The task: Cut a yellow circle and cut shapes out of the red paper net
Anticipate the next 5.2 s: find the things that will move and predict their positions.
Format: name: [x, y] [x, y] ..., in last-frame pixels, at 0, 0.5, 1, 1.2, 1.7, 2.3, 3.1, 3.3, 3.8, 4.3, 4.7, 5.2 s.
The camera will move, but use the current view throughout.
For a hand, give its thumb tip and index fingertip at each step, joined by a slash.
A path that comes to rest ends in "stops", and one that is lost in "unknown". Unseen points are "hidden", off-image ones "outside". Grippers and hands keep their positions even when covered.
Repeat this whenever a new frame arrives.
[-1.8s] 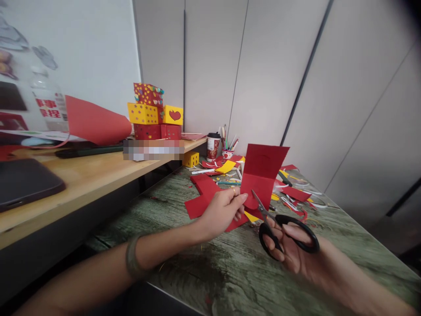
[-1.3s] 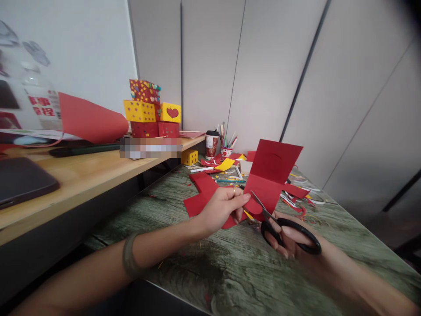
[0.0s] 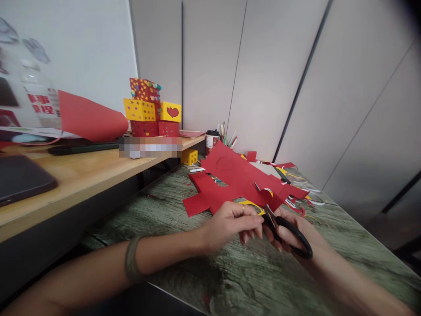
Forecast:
black-handled scissors: [279, 224] [279, 228] [280, 232] [280, 233] [273, 227] [285, 231] [270, 226] [270, 226] [273, 227] stops
folded red paper strip: [242, 177] [242, 180] [248, 181] [249, 182] [238, 191] [249, 184] [238, 191] [237, 191] [238, 189] [243, 193] stops
left hand: [264, 221]/[260, 238] [249, 193]/[239, 213] [251, 197]/[234, 217] [252, 199]/[232, 218] [249, 198]/[239, 224] [253, 201]/[236, 214] [250, 196]/[247, 221] [251, 197]/[252, 221] [251, 196]/[250, 220] [249, 195]/[246, 224] [251, 199]/[250, 225] [252, 198]/[250, 227]
right hand: [275, 228]/[273, 231] [283, 228]/[281, 242] [286, 241]/[283, 256] [286, 246]/[286, 265] [276, 234]/[273, 244] [291, 234]/[292, 257] [267, 230]/[272, 245] [265, 231]/[267, 238] [267, 233]/[273, 238] [267, 231]/[270, 245] [272, 230]/[267, 239] [274, 233]/[268, 237]

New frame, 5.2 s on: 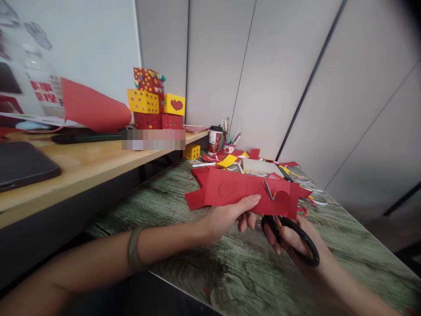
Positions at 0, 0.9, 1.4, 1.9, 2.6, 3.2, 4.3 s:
black-handled scissors: [281, 226] [289, 228] [277, 220] [277, 222] [279, 218] [281, 218] [291, 219]
folded red paper strip: [251, 191] [253, 184] [232, 164] [262, 171] [259, 173] [254, 175] [259, 172]
left hand: [258, 194]/[255, 223] [258, 192]/[250, 215] [245, 180]/[243, 178] [246, 181]/[246, 187] [256, 193]/[254, 201] [258, 198]/[259, 209] [259, 198]/[257, 208]
right hand: [281, 230]/[273, 233] [288, 236]/[287, 242] [270, 219]/[279, 235] [270, 221]/[271, 228] [268, 216]/[275, 214] [270, 218]/[278, 213] [286, 223]/[287, 222]

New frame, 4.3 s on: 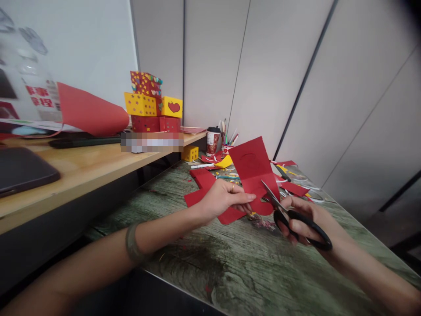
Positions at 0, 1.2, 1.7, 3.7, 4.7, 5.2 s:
black-handled scissors: [287, 217] [280, 217] [290, 220] hidden [278, 221] [297, 255]
folded red paper strip: [255, 171] [269, 173] [276, 176] [303, 206] [288, 199] [246, 194]
red paper heart: hidden hidden hidden [251, 195] [243, 186] [238, 180]
left hand: [256, 197]/[254, 207] [258, 197]/[255, 201] [259, 200]/[259, 202] [260, 196]/[260, 203] [253, 187]/[251, 188] [243, 181]/[240, 179]
right hand: [282, 220]/[284, 219] [273, 218]/[275, 214] [288, 227]/[283, 220] unknown

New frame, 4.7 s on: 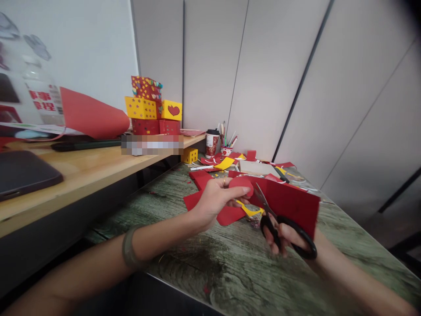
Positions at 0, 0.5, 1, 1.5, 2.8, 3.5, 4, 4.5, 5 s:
black-handled scissors: [275, 221] [292, 254] [271, 223] [275, 222] [281, 222] stops
folded red paper strip: [284, 200] [245, 196] [260, 197] [279, 199] [280, 201] [268, 197] [268, 198] [267, 213] [263, 221]
red paper heart: [241, 188] [236, 181] [241, 188] [250, 199] [253, 200] [252, 197] [253, 202] [252, 200] [250, 198]
left hand: [250, 188]/[249, 190] [241, 183]/[238, 181] [245, 185]/[243, 187] [252, 196]/[252, 202] [256, 197]/[255, 205] [253, 193]/[251, 197] [254, 197]/[251, 201] [255, 196]/[251, 196] [251, 195]/[250, 194]
right hand: [276, 226]/[272, 237] [303, 253]/[267, 258] [263, 226]/[263, 226] [265, 225]/[267, 223] [277, 233]/[281, 242] [275, 233]/[269, 228] [274, 235]/[271, 237] [275, 235]/[263, 226] [273, 228]/[263, 220]

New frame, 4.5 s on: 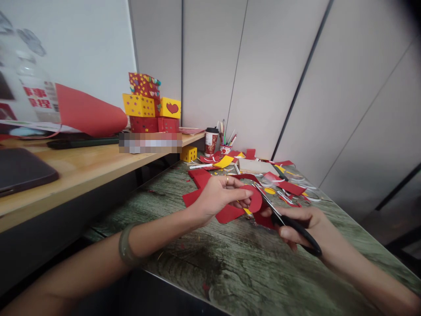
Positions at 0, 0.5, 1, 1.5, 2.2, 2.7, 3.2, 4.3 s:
black-handled scissors: [282, 220] [280, 218] [271, 231] [263, 237] [290, 210] [275, 224] [276, 220] [277, 220]
folded red paper strip: [266, 210] [262, 218] [239, 224] [234, 216] [255, 208] stops
red paper heart: [251, 197] [250, 195] [244, 182] [230, 168] [243, 179] [252, 187] stops
left hand: [254, 193]/[250, 194] [250, 193]/[249, 192] [239, 181]/[240, 180] [227, 172]/[226, 172] [240, 182]/[238, 182] [248, 191]/[244, 191] [251, 196]/[246, 197] [254, 200]/[246, 203]
right hand: [273, 232]/[262, 223] [272, 225]/[262, 217] [257, 235]/[258, 206] [254, 243]/[251, 224] [273, 209]/[274, 200] [260, 230]/[263, 234] [263, 223]/[272, 240] [262, 223]/[272, 237]

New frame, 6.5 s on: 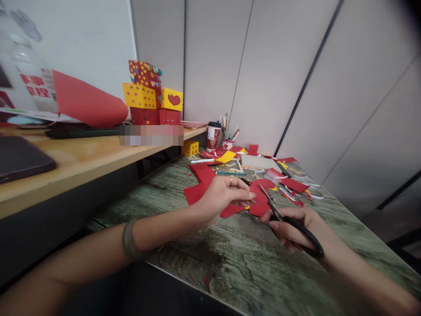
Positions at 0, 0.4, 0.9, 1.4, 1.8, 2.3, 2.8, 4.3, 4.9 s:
red paper heart: [261, 190] [262, 194] [261, 195] [260, 192] [260, 198] [262, 197] [263, 198] [264, 199] [265, 196]
left hand: [257, 196]/[254, 196] [256, 198]/[254, 198] [261, 202]/[256, 204] [256, 195]/[253, 195] [256, 198]/[252, 199] [258, 199]/[253, 199] [262, 201]/[257, 204] [263, 198]/[255, 202] [264, 199]/[255, 206]

